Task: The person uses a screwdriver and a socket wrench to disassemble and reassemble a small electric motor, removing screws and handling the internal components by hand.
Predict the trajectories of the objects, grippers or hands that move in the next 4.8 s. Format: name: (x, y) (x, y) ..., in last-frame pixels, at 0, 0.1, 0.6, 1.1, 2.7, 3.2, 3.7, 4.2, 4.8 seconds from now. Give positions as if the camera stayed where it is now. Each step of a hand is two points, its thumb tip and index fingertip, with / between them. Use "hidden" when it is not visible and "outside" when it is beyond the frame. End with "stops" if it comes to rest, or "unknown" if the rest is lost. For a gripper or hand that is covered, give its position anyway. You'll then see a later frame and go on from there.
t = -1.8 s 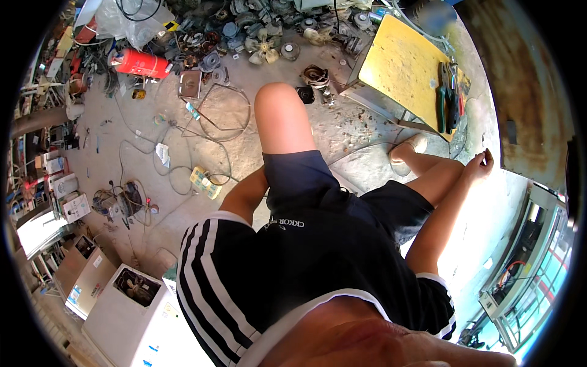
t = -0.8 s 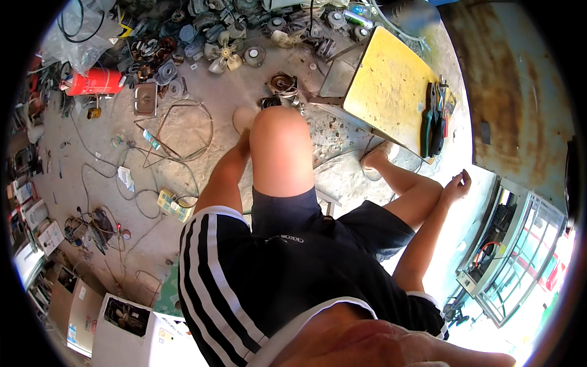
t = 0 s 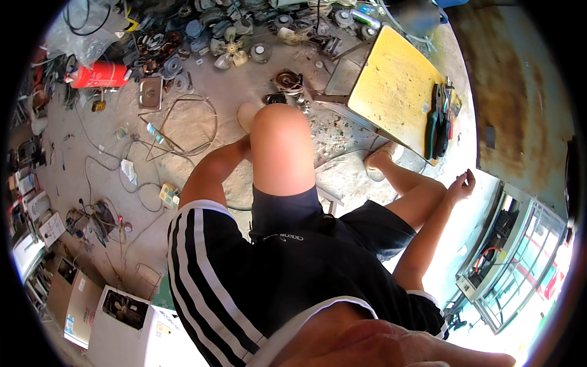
small grey electric motor: (343, 18) (343, 18) (343, 18) (343, 18) (343, 18) (343, 18) (361, 8) (379, 22) (407, 63)
left hand: (265, 144)/(263, 140) (268, 152)/(267, 148) (275, 156)/(274, 153) (271, 155)/(270, 152) (336, 48)/(336, 44) (334, 49)/(339, 40) (361, 20)/outside (389, 27)/(379, 25) (408, 87)/(416, 53)
right hand: (465, 173)/(468, 169) (465, 170)/(467, 167) (464, 173)/(467, 168) (462, 171)/(465, 167) (464, 175)/(468, 173) (463, 180)/(467, 178) (459, 175)/(462, 172) (451, 168)/(455, 165) (463, 150)/(469, 146)

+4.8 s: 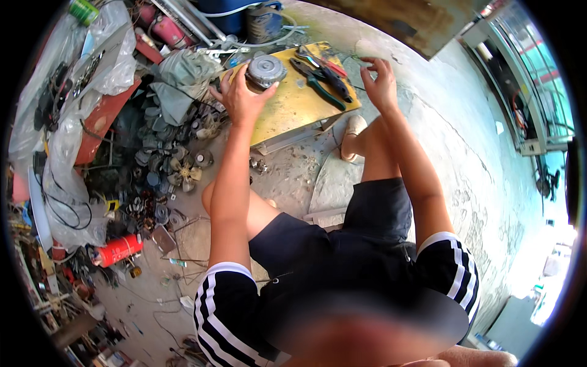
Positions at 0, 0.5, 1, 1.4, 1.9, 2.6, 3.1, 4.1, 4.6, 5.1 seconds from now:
small grey electric motor: (265, 72) (256, 82) (254, 80) (232, 71) (244, 79) (252, 80) (250, 78) (251, 78) (247, 81) (231, 88)
left hand: (275, 87)/(249, 65) (269, 95)/(240, 67) (268, 90)/(242, 61) (228, 66)/(229, 63) (235, 73)/(242, 74) (243, 69)/(252, 70) (236, 68)/(246, 72) (237, 70)/(243, 74) (228, 71)/(240, 76) (209, 82)/(228, 85)
right hand: (364, 69)/(364, 60) (315, 50)/(314, 42) (307, 45)/(308, 39) (288, 56)/(286, 52) (275, 76)/(270, 60) (273, 70)/(277, 69) (272, 73)/(271, 59) (275, 75)/(273, 61) (323, 30)/(317, 40) (329, 69)/(338, 66)

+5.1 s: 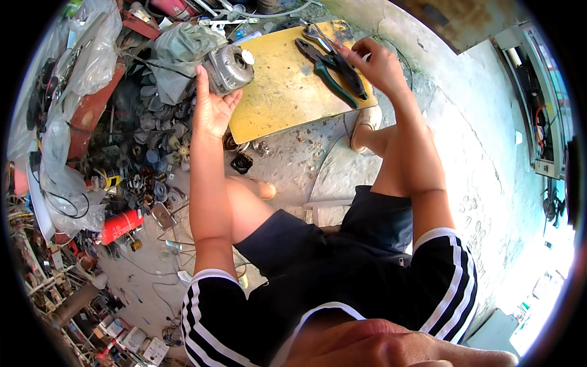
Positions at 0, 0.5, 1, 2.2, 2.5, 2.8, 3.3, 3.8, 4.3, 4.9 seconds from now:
small grey electric motor: (228, 69) (232, 69) (228, 68) (244, 71) (251, 72) (257, 79) (256, 88) stops
ratchet socket wrench: (324, 41) (324, 41) (324, 41) (321, 36) (322, 28) (303, 55) (293, 63) (287, 65) stops
black-handled screwdriver: (345, 69) (335, 60) (322, 58) (285, 54) stops
left hand: (196, 70)/(222, 68) (195, 70)/(230, 68) (193, 69)/(229, 67) (237, 68)/(245, 59) (264, 91)/(229, 65) (267, 101)/(236, 69) (262, 113)/(232, 70) (270, 108)/(239, 70) stops
right hand: (345, 55)/(356, 51) (345, 73)/(353, 67) (340, 75)/(346, 68) (322, 42)/(330, 39) (318, 36)/(328, 34) (307, 59)/(301, 55) (301, 74)/(290, 61) (295, 75)/(285, 57) stops

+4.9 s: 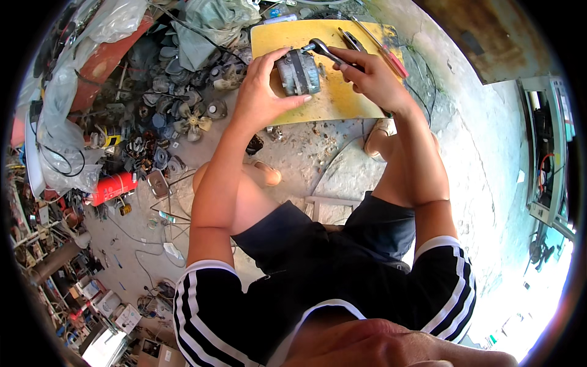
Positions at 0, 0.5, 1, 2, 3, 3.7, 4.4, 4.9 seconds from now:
ratchet socket wrench: (334, 58) (338, 38) (379, 46) (348, 94) (355, 75) (341, 84) stops
left hand: (304, 97)/(286, 51) (304, 95)/(286, 50) (304, 97)/(287, 50) (315, 93)/(290, 44) (314, 91)/(294, 44) (313, 88)/(295, 45) (315, 88)/(294, 45) (314, 32)/(297, 17)
right hand: (342, 68)/(330, 50) (343, 51)/(332, 34) (382, 55)/(384, 47) (355, 98)/(346, 82) (346, 73)/(346, 74) (348, 86)/(357, 98) (346, 75)/(356, 86) (346, 81)/(346, 87)

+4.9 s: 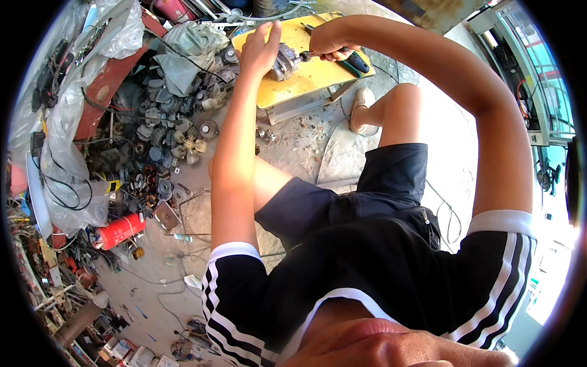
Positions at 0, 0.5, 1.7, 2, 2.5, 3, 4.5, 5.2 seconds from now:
small grey electric motor: (283, 61) (284, 65) (284, 65) (282, 66) (280, 66) (281, 63) (282, 66) (268, 66)
ratchet socket wrench: (316, 54) (320, 56) (314, 59) (310, 62) (307, 61) (308, 61) (314, 62) (300, 59)
left hand: (283, 27)/(266, 23) (288, 42)/(281, 38) (290, 42)/(280, 37) (287, 44)/(277, 43) (288, 41)/(277, 43) (288, 41)/(277, 40) (286, 40)/(275, 44) (271, 41)/(263, 46)
right hand: (317, 55)/(318, 59) (309, 57)/(312, 62) (306, 60)/(312, 62) (312, 71)/(318, 72) (333, 78)/(327, 77) (318, 70)/(322, 73) (314, 69)/(317, 66) (304, 70)/(303, 67)

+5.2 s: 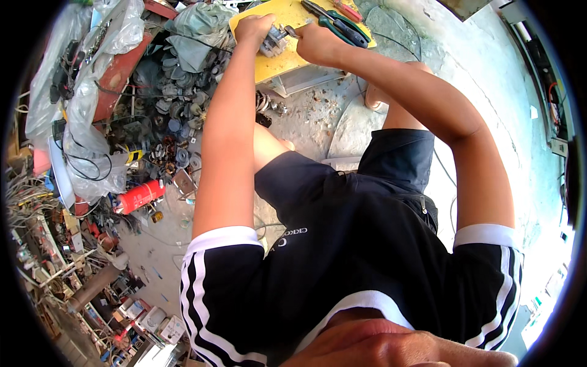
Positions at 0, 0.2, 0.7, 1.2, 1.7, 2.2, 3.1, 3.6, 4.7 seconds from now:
small grey electric motor: (272, 41) (276, 41) (273, 43) (282, 40) (285, 39) (287, 39) (287, 39) (284, 41) (290, 36)
ratchet socket wrench: (295, 35) (301, 36) (300, 42) (317, 45) (318, 41) (316, 39) (310, 41) (323, 40) (312, 27)
left hand: (274, 18)/(267, 22) (277, 18)/(269, 24) (275, 19)/(270, 24) (284, 19)/(276, 21) (288, 15)/(278, 17) (288, 12)/(278, 16) (286, 16)/(278, 17) (285, 17)/(277, 19) (290, 12)/(282, 13)
right hand: (298, 45)/(301, 43) (307, 42)/(300, 38) (304, 58)/(301, 37) (321, 54)/(318, 41) (320, 43)/(314, 51) (314, 42)/(312, 50) (316, 54)/(309, 39) (325, 56)/(325, 37) (321, 32)/(317, 30)

